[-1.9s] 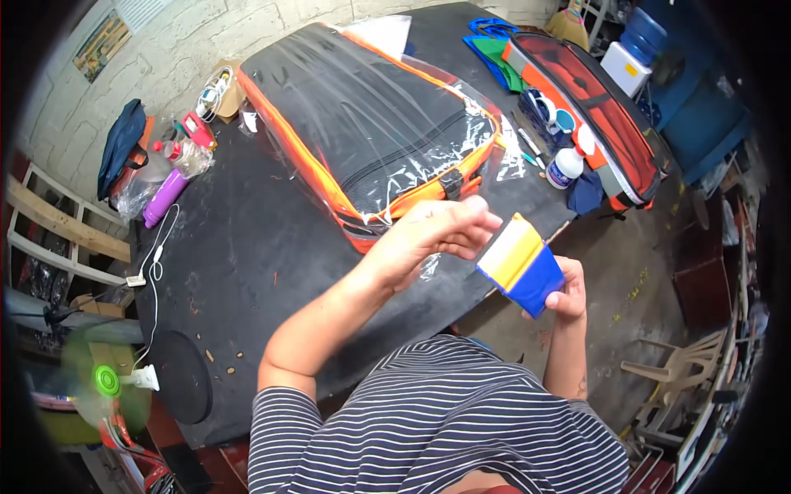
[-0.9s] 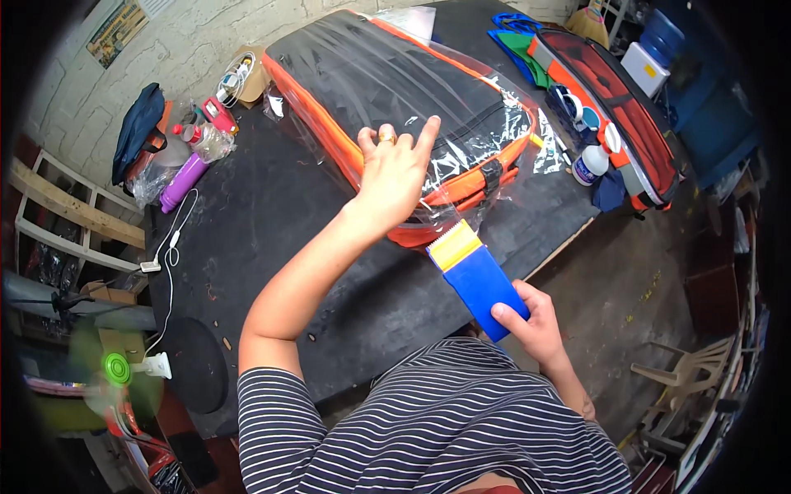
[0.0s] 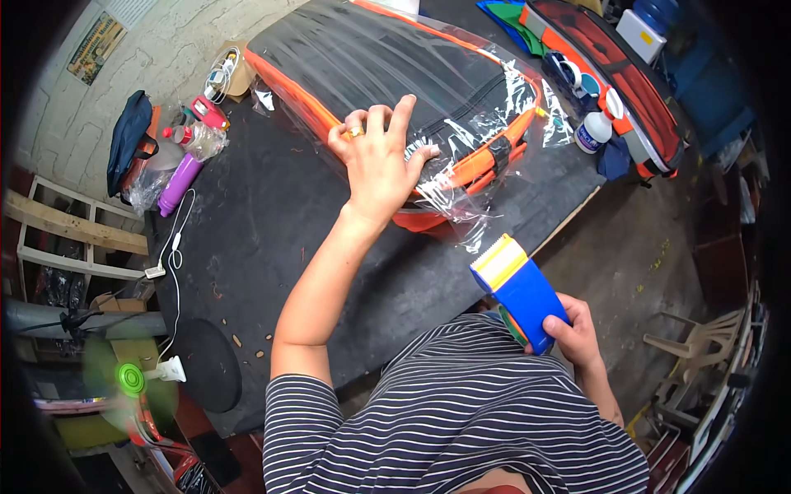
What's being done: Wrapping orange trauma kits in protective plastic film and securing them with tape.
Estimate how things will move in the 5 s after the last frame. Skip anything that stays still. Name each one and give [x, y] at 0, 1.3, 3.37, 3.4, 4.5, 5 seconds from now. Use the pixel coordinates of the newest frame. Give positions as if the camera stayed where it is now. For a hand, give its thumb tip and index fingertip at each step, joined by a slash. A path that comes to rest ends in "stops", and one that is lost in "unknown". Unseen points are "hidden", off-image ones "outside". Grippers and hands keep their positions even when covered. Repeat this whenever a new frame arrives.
plastic-wrapped orange and black trauma kit: [393, 99] [417, 70] [385, 95] stops
blue and orange packing tape gun: [519, 294] [509, 274] [441, 266] [441, 266] [455, 276] [454, 276]
left hand: [428, 148]/[415, 103] [457, 151]/[461, 144] [400, 212]/[395, 203] [394, 217]/[388, 205] [444, 223]/[443, 224] [448, 225]/[446, 226]
right hand: [543, 317]/[527, 306] [526, 291]/[514, 289] [542, 130]/[538, 120] [539, 128]/[536, 118] [468, 207]/[472, 212] [462, 213]/[461, 208]

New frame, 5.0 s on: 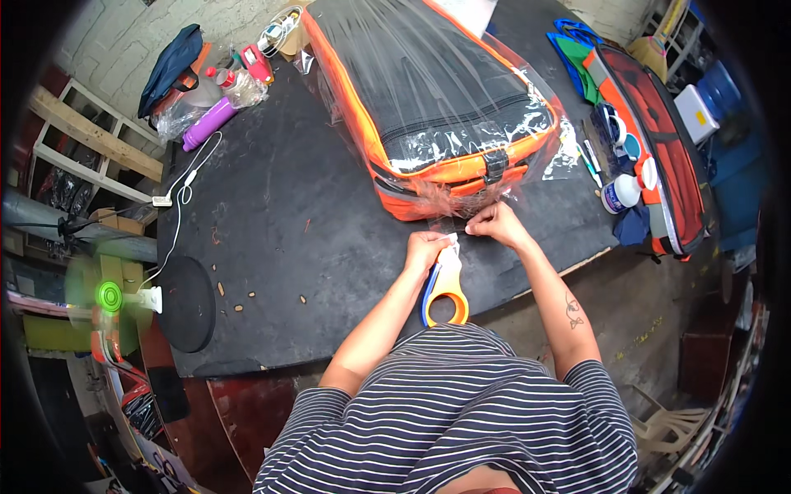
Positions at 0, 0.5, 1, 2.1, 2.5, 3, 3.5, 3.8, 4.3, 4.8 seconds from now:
blue and orange packing tape gun: [444, 289] [444, 292] [444, 293] [443, 298] [424, 290] [457, 278] [566, 197] [576, 187] stops
green thread snips: [461, 230] [454, 234] [454, 237] [507, 212] stops
left hand: [453, 238]/[452, 239] [455, 240]/[452, 242] [455, 241]/[452, 245] [446, 245]/[447, 247] [406, 243]/[408, 243] [425, 233]/[423, 223] [484, 212]/[487, 201] [547, 152]/[590, 145] [528, 176]/[534, 166] [515, 184]/[533, 170]
right hand: [470, 231]/[471, 227] [463, 234]/[462, 230] [464, 235]/[463, 231] [447, 225]/[431, 214] [432, 239]/[426, 219] [483, 277]/[473, 265] [579, 204]/[582, 192] [579, 186]/[584, 175] [528, 200]/[536, 188] [528, 202]/[531, 184]

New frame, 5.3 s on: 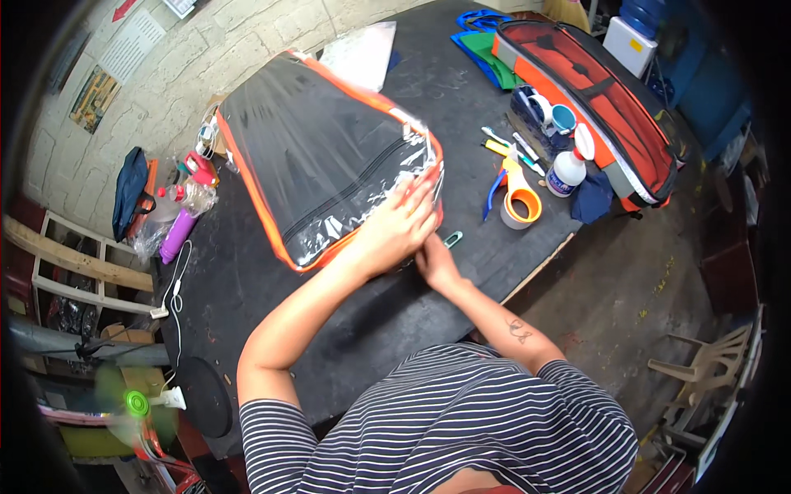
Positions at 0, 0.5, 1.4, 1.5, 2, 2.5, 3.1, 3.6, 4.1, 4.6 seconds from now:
white spray bottle: [567, 170] [569, 168] [439, 100] stops
left hand: [418, 230]/[424, 214] [486, 287]/[495, 271] [519, 210]/[519, 202] [513, 204]/[512, 196] [547, 185]/[546, 179] [537, 142]/[539, 131] [534, 110]/[529, 101] [534, 113]/[528, 102] [535, 113]/[529, 102] [540, 115]/[545, 109]
right hand: [420, 252]/[419, 240] [563, 187]/[580, 176] [448, 94]/[457, 78] [475, 97]/[482, 84] [553, 134]/[554, 135] [570, 120]/[572, 128] [556, 125]/[555, 125] [564, 123]/[566, 120] [556, 112]/[558, 124] [566, 122]/[564, 115]

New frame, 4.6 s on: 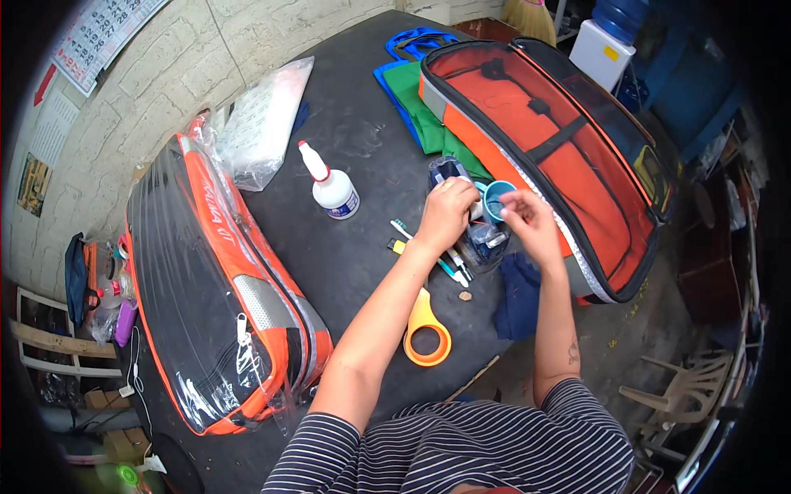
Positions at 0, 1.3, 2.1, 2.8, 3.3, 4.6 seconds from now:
strip of clear tape: hidden hidden hidden [481, 216] [476, 217] [529, 305]
left hand: [467, 205]/[474, 197] [474, 217]/[476, 208] [463, 198]/[468, 190] [464, 237]/[464, 232] [469, 220]/[468, 221] [490, 248]/[502, 244]
right hand: [503, 218]/[502, 207] [537, 249]/[542, 247] [482, 224]/[483, 221] [486, 214]/[490, 204] [482, 214]/[486, 196] [556, 358]/[563, 338]

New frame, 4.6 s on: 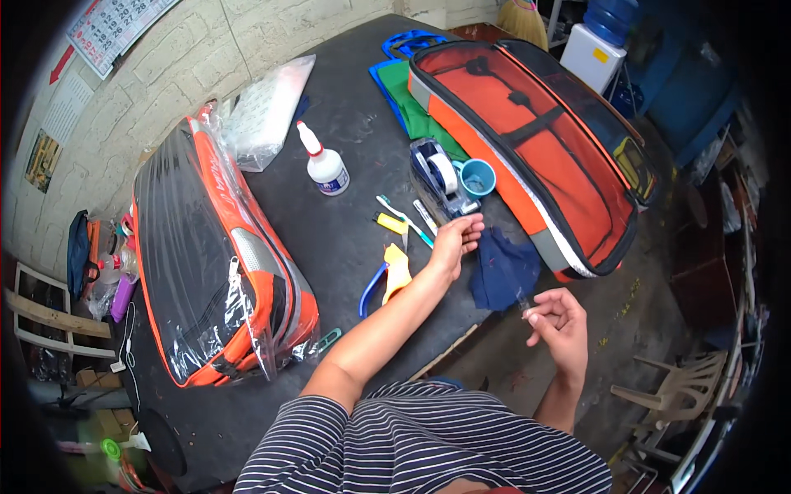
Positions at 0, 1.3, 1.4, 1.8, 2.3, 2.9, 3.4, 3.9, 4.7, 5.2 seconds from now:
plastic-wrapped orange and black trauma kit: [216, 249] [216, 249] [216, 249] [216, 249] [216, 249] [216, 249] [216, 249] [216, 249] [216, 249] [202, 271]
strip of clear tape: [503, 267] [489, 278] [489, 278] [487, 279] [488, 278] [510, 279] [507, 282] [473, 305] [276, 353] [267, 370]
left hand: [467, 217]/[479, 215] [495, 336]/[499, 321] [495, 335]/[498, 321] [491, 330]/[493, 330] [492, 332]/[491, 335] [484, 280]/[490, 280] [473, 208]/[476, 217] [431, 256]/[427, 241] [203, 285]/[200, 278] [206, 289]/[169, 281]
right hand: [531, 315]/[536, 295] [525, 325]/[518, 316] [524, 325]/[517, 316] [520, 325]/[515, 317] [518, 327]/[515, 316] [539, 326]/[553, 300] [542, 347]/[550, 316] [521, 371]/[528, 334] [358, 422]/[345, 369] [308, 429]/[295, 381]

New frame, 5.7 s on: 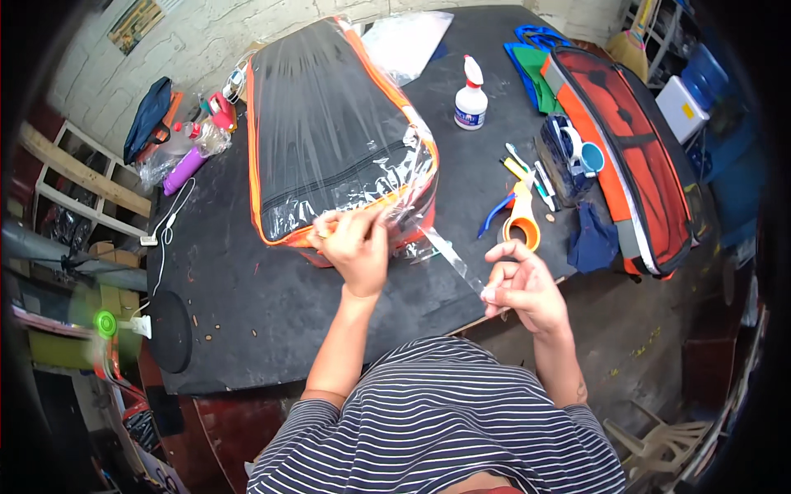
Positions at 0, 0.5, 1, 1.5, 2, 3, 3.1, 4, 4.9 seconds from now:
strip of clear tape: [445, 251] [407, 236] [415, 247] [410, 234] [397, 235] hidden hidden hidden hidden
strip of clear tape: hidden hidden hidden hidden hidden hidden [591, 176] [608, 231] [514, 227]
left hand: [387, 215]/[385, 212] [375, 251]/[383, 237] [415, 256]/[415, 249] [404, 262]/[408, 242] [394, 245]/[393, 241] [379, 263]/[383, 250] [397, 274]/[402, 260] [586, 175]/[586, 192] [479, 164]/[480, 155]
right hand: [487, 293]/[488, 257] [420, 250]/[432, 237] [434, 256]/[446, 244] [422, 247]/[433, 236] [403, 246]/[418, 238] [524, 206]/[521, 196] [589, 178]/[588, 171] [627, 280]/[634, 255] [537, 310]/[544, 270]

